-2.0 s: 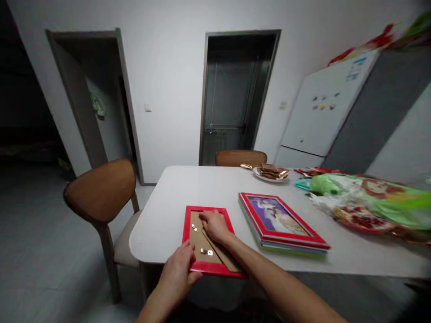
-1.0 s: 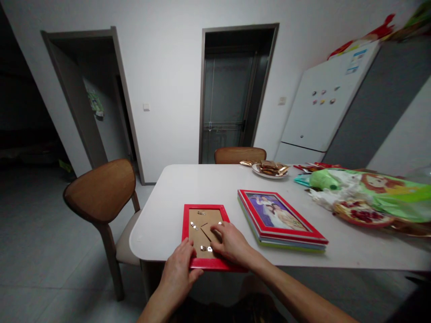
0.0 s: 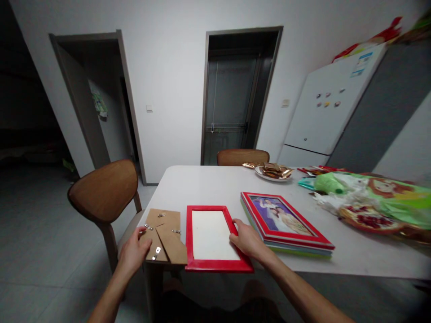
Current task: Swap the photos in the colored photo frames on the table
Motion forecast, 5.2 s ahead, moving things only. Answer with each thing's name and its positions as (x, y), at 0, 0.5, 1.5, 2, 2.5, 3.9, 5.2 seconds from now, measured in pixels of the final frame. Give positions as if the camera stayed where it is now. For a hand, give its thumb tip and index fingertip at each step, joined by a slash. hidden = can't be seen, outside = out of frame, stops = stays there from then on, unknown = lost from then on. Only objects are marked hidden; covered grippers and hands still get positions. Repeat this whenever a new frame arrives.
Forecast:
brown backing board with stand: (162, 235) (158, 237) (158, 237) (158, 237) (158, 237) (158, 237) (215, 236)
photo of couple in red dress and dark suit: (213, 235) (212, 223) (184, 235) (182, 231) (199, 222) (216, 235) hidden
left hand: (150, 238)/(147, 230) (222, 252)/(222, 229) (165, 249)/(166, 238) (186, 255)/(191, 231) (189, 225)/(187, 217) (207, 262)/(209, 248) (211, 262)/(213, 248)
right hand: (235, 234)/(233, 221) (227, 221)/(232, 205) (235, 232)/(233, 227) (192, 224)/(195, 209) (212, 222)/(208, 215) (225, 227)/(229, 223) (239, 253)/(226, 238)

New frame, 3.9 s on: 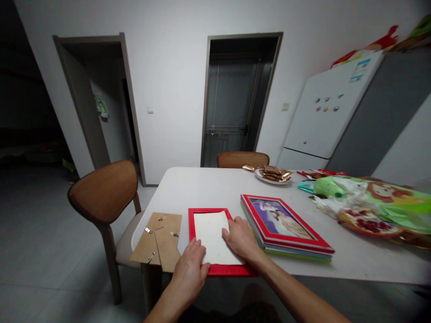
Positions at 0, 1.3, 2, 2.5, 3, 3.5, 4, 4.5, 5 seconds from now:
brown backing board with stand: (160, 238) (215, 238) (214, 235) (213, 237) (212, 236) (210, 237) (208, 237) (210, 237) (213, 236)
left hand: (207, 265)/(209, 250) (211, 264)/(213, 250) (213, 273)/(211, 259) (210, 272)/(209, 253) (210, 271)/(208, 251) (208, 274)/(206, 246) (207, 275)/(207, 253) (206, 279)/(206, 251) (203, 277)/(211, 253)
right hand: (225, 229)/(229, 226) (239, 256)/(226, 240) (229, 235)/(223, 229) (225, 238)/(224, 236) (221, 275)/(209, 255) (211, 248)/(202, 236) (199, 234)/(192, 234) (200, 214)/(204, 216) (211, 208)/(210, 210)

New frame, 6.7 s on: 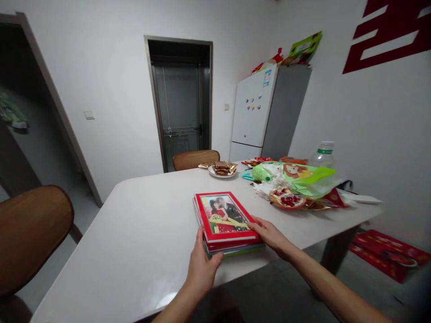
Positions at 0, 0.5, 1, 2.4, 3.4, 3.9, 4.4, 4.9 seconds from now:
red photo frame: (224, 215) (163, 207) (153, 205) (130, 215) (154, 307) (160, 288) (162, 291) (157, 296)
brown backing board with stand: hidden hidden hidden hidden (154, 307) (161, 288) stops
photo of couple in red dress and dark suit: (224, 214) (165, 206) (155, 203) (137, 210) hidden hidden hidden hidden
stack of colored photo frames: (227, 231) (165, 219) (155, 216) (130, 229) stops
left hand: (218, 252)/(202, 224) (153, 238)/(139, 218) (141, 239)/(129, 221) (105, 210)/(123, 235) outside outside/(196, 303) outside/(151, 322) outside
right hand: (246, 221)/(238, 216) (183, 210)/(182, 210) (174, 205)/(177, 203) (135, 205)/(135, 221) (179, 268)/(168, 256) (187, 271)/(180, 250) (185, 269)/(179, 259) (170, 262)/(167, 252)

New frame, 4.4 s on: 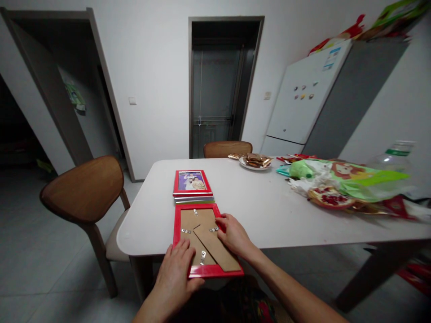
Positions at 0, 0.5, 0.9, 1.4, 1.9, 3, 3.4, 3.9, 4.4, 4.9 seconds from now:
brown backing board with stand: (203, 236) (200, 238) (199, 235) (195, 235) (193, 236) (197, 235) (184, 226) (153, 235) (154, 237) (138, 239)
left hand: (199, 283)/(197, 252) (198, 283)/(194, 262) (195, 280)/(194, 262) (195, 280)/(194, 253) (195, 279)/(194, 262) (195, 278)/(194, 251) (183, 235)/(179, 221) (144, 236)/(142, 228) (147, 241)/(145, 229) (201, 262)/(199, 240)
right hand: (220, 229)/(214, 222) (208, 221)/(205, 215) (195, 213)/(194, 211) (183, 228)/(183, 226) (200, 245)/(192, 240) (204, 239)/(201, 228) (198, 229)/(194, 216) (221, 227)/(221, 218) (223, 226)/(221, 218) (225, 220)/(225, 205)

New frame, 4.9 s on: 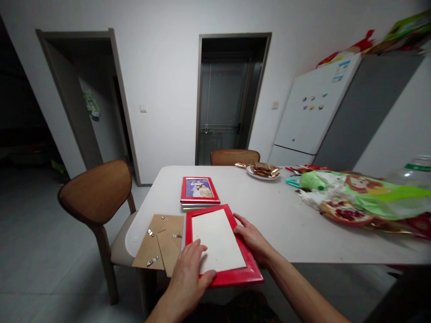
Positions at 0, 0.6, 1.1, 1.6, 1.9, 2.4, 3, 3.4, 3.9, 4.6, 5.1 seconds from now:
brown backing board with stand: (162, 240) (162, 240) (162, 240) (162, 240) (162, 240) (162, 240) (162, 240) (162, 240) (161, 241) (206, 241) (218, 241)
photo of couple in red dress and dark suit: (217, 240) (184, 234) (187, 243) (188, 242) (179, 223) (223, 237) (218, 242) (218, 246) (219, 244) (219, 244) hidden
left hand: (209, 271)/(208, 248) (178, 244)/(174, 224) (170, 257)/(169, 245) (185, 275)/(192, 247) (172, 241)/(177, 223) (194, 247)/(187, 230) (208, 289)/(206, 257) (214, 288)/(211, 265) (147, 268)/(151, 246) (203, 271)/(205, 252) (205, 268)/(211, 259)
right hand: (234, 230)/(233, 214) (235, 228)/(233, 216) (237, 232)/(234, 225) (205, 238)/(202, 223) (196, 222)/(195, 213) (230, 225)/(226, 216) (228, 226)/(221, 218) (228, 230)/(229, 225) (180, 255)/(179, 240) (235, 263)/(221, 245) (238, 261)/(226, 246)

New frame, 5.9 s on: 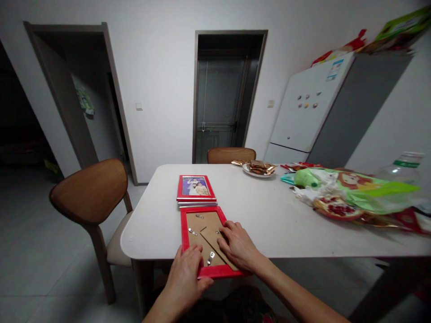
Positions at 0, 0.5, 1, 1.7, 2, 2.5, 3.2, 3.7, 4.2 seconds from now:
left hand: (209, 283)/(207, 257) (208, 282)/(207, 259) (208, 282)/(206, 260) (207, 285)/(204, 266) (208, 286)/(205, 258) (206, 285)/(205, 254) (203, 285)/(203, 254) (203, 278)/(203, 252) (208, 280)/(217, 259)
right hand: (220, 237)/(220, 234) (222, 236)/(221, 232) (214, 267)/(207, 266) (196, 233)/(192, 236) (198, 234)/(190, 233) (201, 214)/(204, 216) (206, 211)/(205, 215) (208, 275)/(204, 273) (240, 243)/(232, 234)

